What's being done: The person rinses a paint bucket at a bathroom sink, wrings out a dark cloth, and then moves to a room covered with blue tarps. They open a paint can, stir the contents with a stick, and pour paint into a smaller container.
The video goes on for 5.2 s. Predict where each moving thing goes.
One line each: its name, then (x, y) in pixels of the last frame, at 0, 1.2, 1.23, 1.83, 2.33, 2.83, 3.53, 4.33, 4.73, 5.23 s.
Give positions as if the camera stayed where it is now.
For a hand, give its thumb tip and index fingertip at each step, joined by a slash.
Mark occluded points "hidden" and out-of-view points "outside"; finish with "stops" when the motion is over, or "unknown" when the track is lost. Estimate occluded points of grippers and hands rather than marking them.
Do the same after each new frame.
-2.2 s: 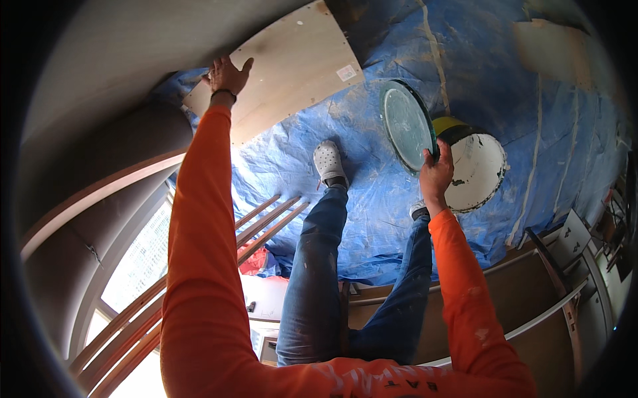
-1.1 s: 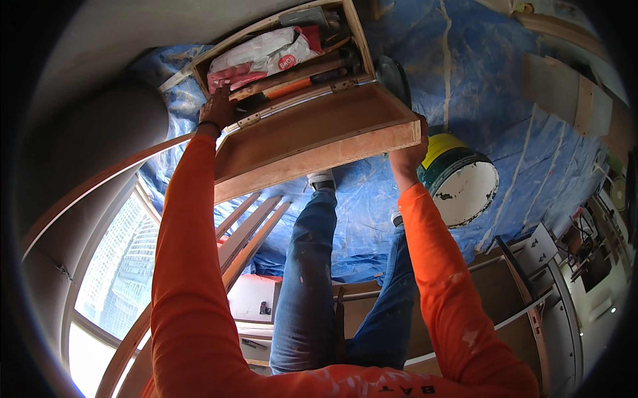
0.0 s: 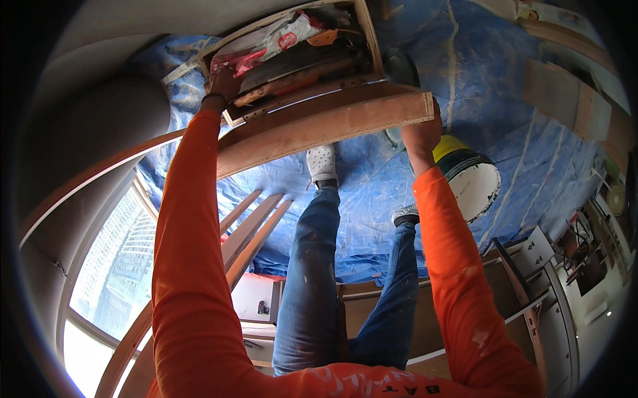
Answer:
large green paint bucket: (469, 184) (469, 184) (469, 184) (469, 179) (554, 328) (595, 331) (585, 266) (571, 257) (568, 242) (567, 240)
large round green bucket lid: (401, 75) (405, 147) (378, 134) (295, 163) (388, 273) (520, 177) hidden (626, 205) (612, 216) (612, 188)
left hand: (240, 75)/(232, 70) (361, 142)/(360, 132) (356, 146)/(356, 133) (314, 251)/(283, 217) outside (569, 266)/(535, 242) unknown
right hand: (405, 101)/(417, 96) (471, 208)/(481, 196) (475, 207)/(484, 197) (484, 209)/(481, 204) (551, 342)/(554, 337) (578, 353)/(579, 351) (579, 286)/(576, 284) (569, 273)/(566, 271) (569, 255)/(567, 251) (573, 248)/(572, 243)

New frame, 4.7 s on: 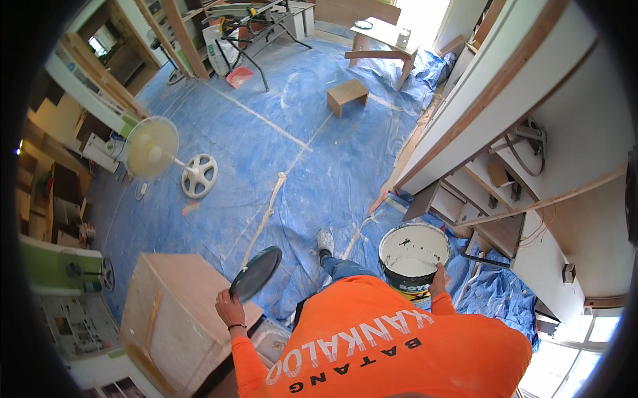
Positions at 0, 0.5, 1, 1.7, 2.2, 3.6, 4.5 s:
large green paint bucket: (414, 259) (385, 212) (356, 153) (362, 61) (366, 28) (376, 23) (380, 25)
large round green bucket lid: (256, 275) (211, 254) (230, 85) (326, 16) (396, 40) stops
left hand: (235, 291)/(227, 292) (215, 258)/(210, 262) (230, 86)/(224, 85) (322, 14)/(323, 11) (384, 31)/(387, 32) (377, 8)/(372, 13) (317, 19)/(314, 23)
right hand: (437, 263)/(435, 267) (400, 227)/(396, 234) (365, 159)/(361, 168) (365, 59)/(364, 65) (368, 21)/(370, 24) (376, 25)/(377, 29) (385, 28)/(382, 39)

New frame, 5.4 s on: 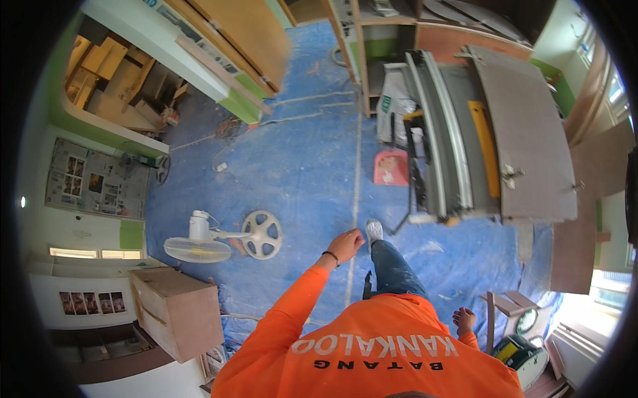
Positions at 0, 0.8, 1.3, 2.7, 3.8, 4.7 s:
left hand: (363, 239)/(357, 238) (260, 188)/(260, 195) (261, 31)/(263, 34) outside outside outside
right hand: (462, 308)/(460, 310) (381, 164)/(381, 168) (324, 58)/(328, 61) outside outside outside

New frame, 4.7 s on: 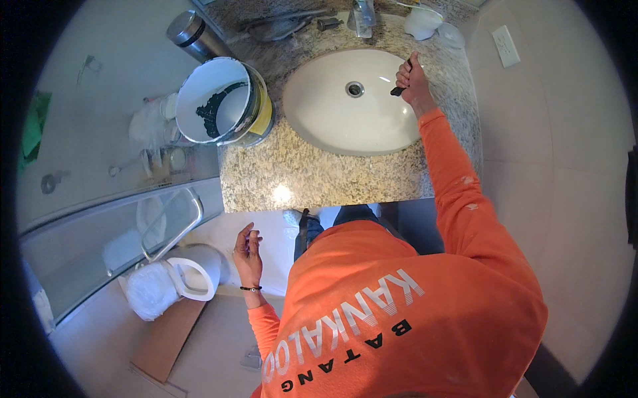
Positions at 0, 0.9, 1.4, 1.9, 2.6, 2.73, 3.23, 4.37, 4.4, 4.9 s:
dark cloth: (402, 82) (377, 26) (358, 54) (359, 63) (367, 64) hidden hidden (376, 103) (382, 100) (401, 83)
small green and yellow paint can: (224, 103) (224, 103) (224, 103) (224, 103) (223, 102) (224, 104) (264, 82) (294, 79) (293, 81) (295, 95)
left hand: (253, 233)/(252, 225) (272, 206)/(268, 197) (360, 60)/(342, 53) (344, 93)/(342, 91) (201, 132)/(204, 135) (205, 132)/(204, 134) (322, 74)/(297, 41) (282, 85)/(260, 62) (278, 89)/(255, 65) (255, 116)/(240, 100)
right hand: (413, 52)/(404, 64) (377, 2)/(368, 6) (360, 54)/(350, 54) (354, 58)/(349, 65) (364, 60)/(358, 60) (344, 77)/(338, 79) (300, 105)/(280, 102) (321, 114)/(306, 116) (324, 113)/(309, 114) (382, 81)/(376, 84)

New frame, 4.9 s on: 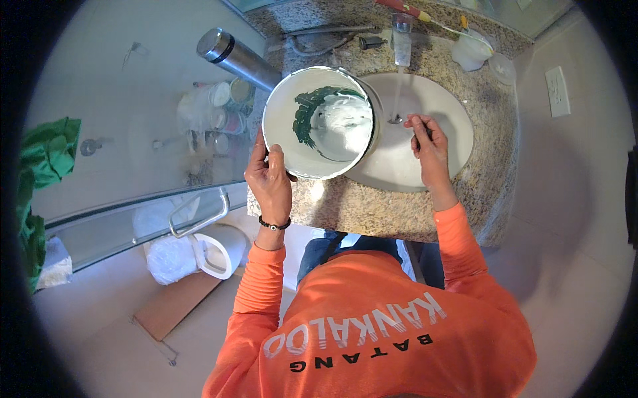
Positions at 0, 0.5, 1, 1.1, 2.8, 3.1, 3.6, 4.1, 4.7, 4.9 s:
dark cloth: (423, 133) (446, 50) (424, 37) (417, 39) hidden hidden (260, 336) outside outside outside
small green and yellow paint can: (320, 122) (380, 120) (341, 121) (334, 121) (251, 354) (275, 376) outside outside outside outside
left hand: (275, 144)/(264, 124) (353, 99)/(346, 90) (300, 130)/(301, 117) (290, 138)/(286, 118) (257, 378)/(251, 373) (284, 395)/(277, 394) outside outside outside outside
right hand: (414, 118)/(408, 119) (430, 38)/(429, 37) (406, 34)/(409, 17) (401, 37)/(401, 19) (422, 119)/(430, 115) (365, 104)/(364, 94) (264, 338)/(263, 337) outside outside outside

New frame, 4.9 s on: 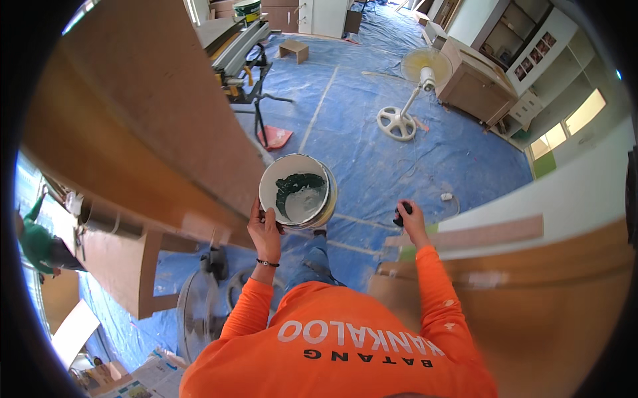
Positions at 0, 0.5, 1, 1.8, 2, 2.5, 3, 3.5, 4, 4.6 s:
dark cloth: (403, 213) (401, 95) (395, 43) (332, 16) (320, 13) (274, 10) (270, 7) outside (235, 10) (225, 34)
small green and yellow paint can: (297, 191) (321, 58) (309, 19) (243, 14) (227, 19) (220, 30) (222, 18) stops
left hand: (271, 209)/(262, 193) (308, 53)/(300, 49) (304, 14)/(297, 16) (244, 10)/(239, 14) (228, 14)/(222, 18) (218, 28)/(213, 31) (227, 10)/(224, 11) outside (236, 9)/(236, 10) (225, 33)/(225, 35)
right hand: (399, 203)/(397, 203) (394, 208)/(393, 217) (389, 40)/(392, 44) (342, 39)/(343, 40) (316, 9)/(318, 12) (272, 7)/(272, 10) (271, 4)/(271, 7) outside (264, 8)/(263, 12) (258, 2)/(256, 6)

